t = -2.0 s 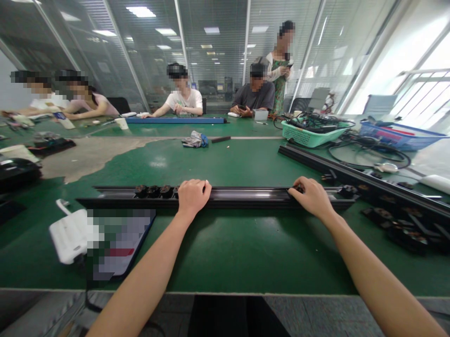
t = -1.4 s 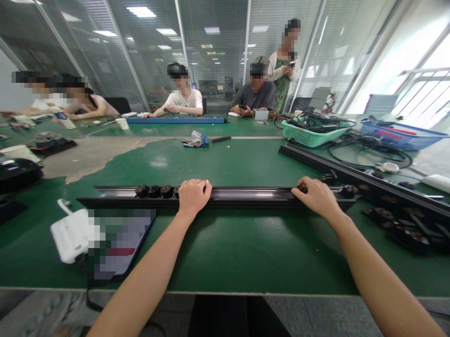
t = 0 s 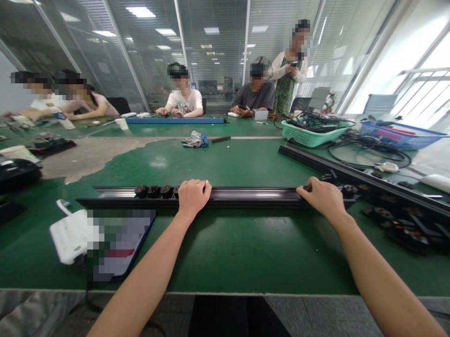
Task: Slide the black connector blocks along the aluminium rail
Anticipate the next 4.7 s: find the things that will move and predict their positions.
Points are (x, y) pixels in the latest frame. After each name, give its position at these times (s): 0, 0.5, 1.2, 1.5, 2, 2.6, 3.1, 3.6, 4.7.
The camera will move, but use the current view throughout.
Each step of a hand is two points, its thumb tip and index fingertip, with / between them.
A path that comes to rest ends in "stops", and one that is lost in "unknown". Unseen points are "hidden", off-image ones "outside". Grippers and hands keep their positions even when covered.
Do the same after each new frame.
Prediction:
black connector block: (307, 188) (308, 188) (312, 188) (314, 188) (317, 188) (321, 188) (321, 188) (323, 189) (330, 189)
right hand: (300, 187)/(309, 191) (300, 186)/(309, 191) (303, 186)/(312, 190) (304, 186)/(314, 190) (307, 185)/(318, 190) (310, 185)/(322, 189) (310, 187)/(323, 185) (311, 188)/(321, 189) (320, 188)/(327, 190)

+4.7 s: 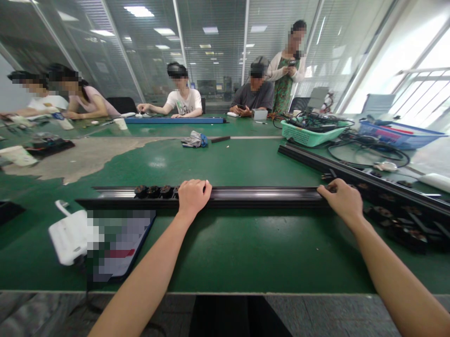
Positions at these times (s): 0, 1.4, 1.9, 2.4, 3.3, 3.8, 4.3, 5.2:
black connector block: (330, 188) (339, 188) (341, 189) (345, 189) (362, 191) (378, 195) hidden hidden
left hand: (208, 182)/(206, 191) (208, 182)/(206, 191) (208, 183)/(205, 191) (208, 182)/(205, 191) (207, 183)/(206, 191) (207, 183)/(206, 191) (207, 183)/(206, 191) (185, 176)/(187, 184)
right hand: (320, 187)/(327, 189) (327, 186)/(335, 190) (327, 187)/(341, 191) (330, 187)/(342, 190) (347, 187)/(360, 190) (368, 193)/(378, 192) (342, 179)/(339, 178) (193, 198)/(192, 190)

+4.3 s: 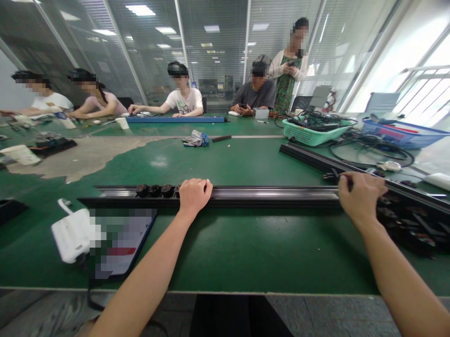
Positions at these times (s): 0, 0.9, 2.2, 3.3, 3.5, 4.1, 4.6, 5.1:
black connector block: (142, 190) (142, 190) hidden (160, 194) stops
black connector block: (155, 190) (155, 190) hidden hidden (172, 194) stops
black connector block: (179, 191) hidden (180, 194) (209, 194) (209, 194) hidden hidden hidden
black connector block: hidden (198, 191) (194, 193) (221, 192) (223, 192) (224, 191) stops
left hand: (208, 182)/(207, 190) (186, 175)/(188, 183) (158, 173)/(161, 177) (188, 177)/(187, 183) (197, 177)/(198, 182) (203, 182)/(201, 189) stops
right hand: (345, 179)/(342, 177) (194, 198)/(193, 189) (190, 197)/(191, 187) (214, 196)/(215, 189) (216, 196)/(217, 189) (217, 197)/(220, 190) (219, 196)/(221, 192) (223, 196)/(225, 192)

